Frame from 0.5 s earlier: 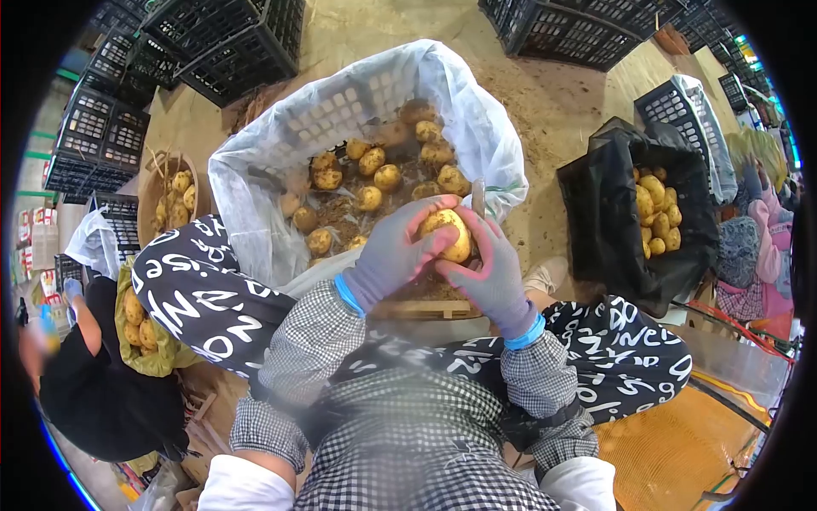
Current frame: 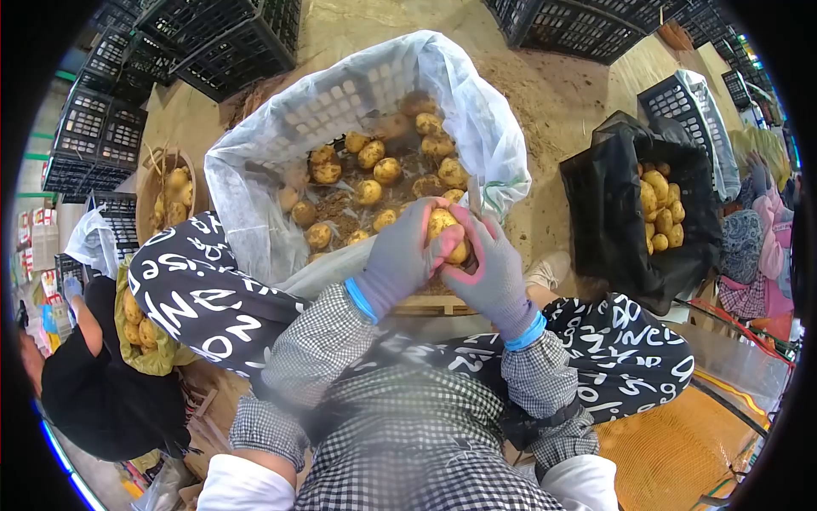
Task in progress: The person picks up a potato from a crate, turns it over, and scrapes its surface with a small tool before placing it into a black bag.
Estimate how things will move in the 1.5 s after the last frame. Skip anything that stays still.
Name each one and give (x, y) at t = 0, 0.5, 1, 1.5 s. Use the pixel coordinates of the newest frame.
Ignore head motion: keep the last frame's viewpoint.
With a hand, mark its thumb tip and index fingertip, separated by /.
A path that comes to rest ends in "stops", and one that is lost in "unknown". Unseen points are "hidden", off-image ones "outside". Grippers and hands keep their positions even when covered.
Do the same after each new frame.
dirt-speckled yellow potato: (447, 235) (446, 207) (452, 222) (451, 224)
small metal scraping knife: (475, 197) (530, 183) (477, 209) (475, 203)
left hand: (452, 223)/(443, 213) (441, 223)/(442, 184) (452, 254)/(453, 191) (445, 255)/(453, 189)
right hand: (446, 266)/(457, 205) (506, 224)/(509, 185) (476, 233)/(478, 197) (473, 229)/(477, 196)

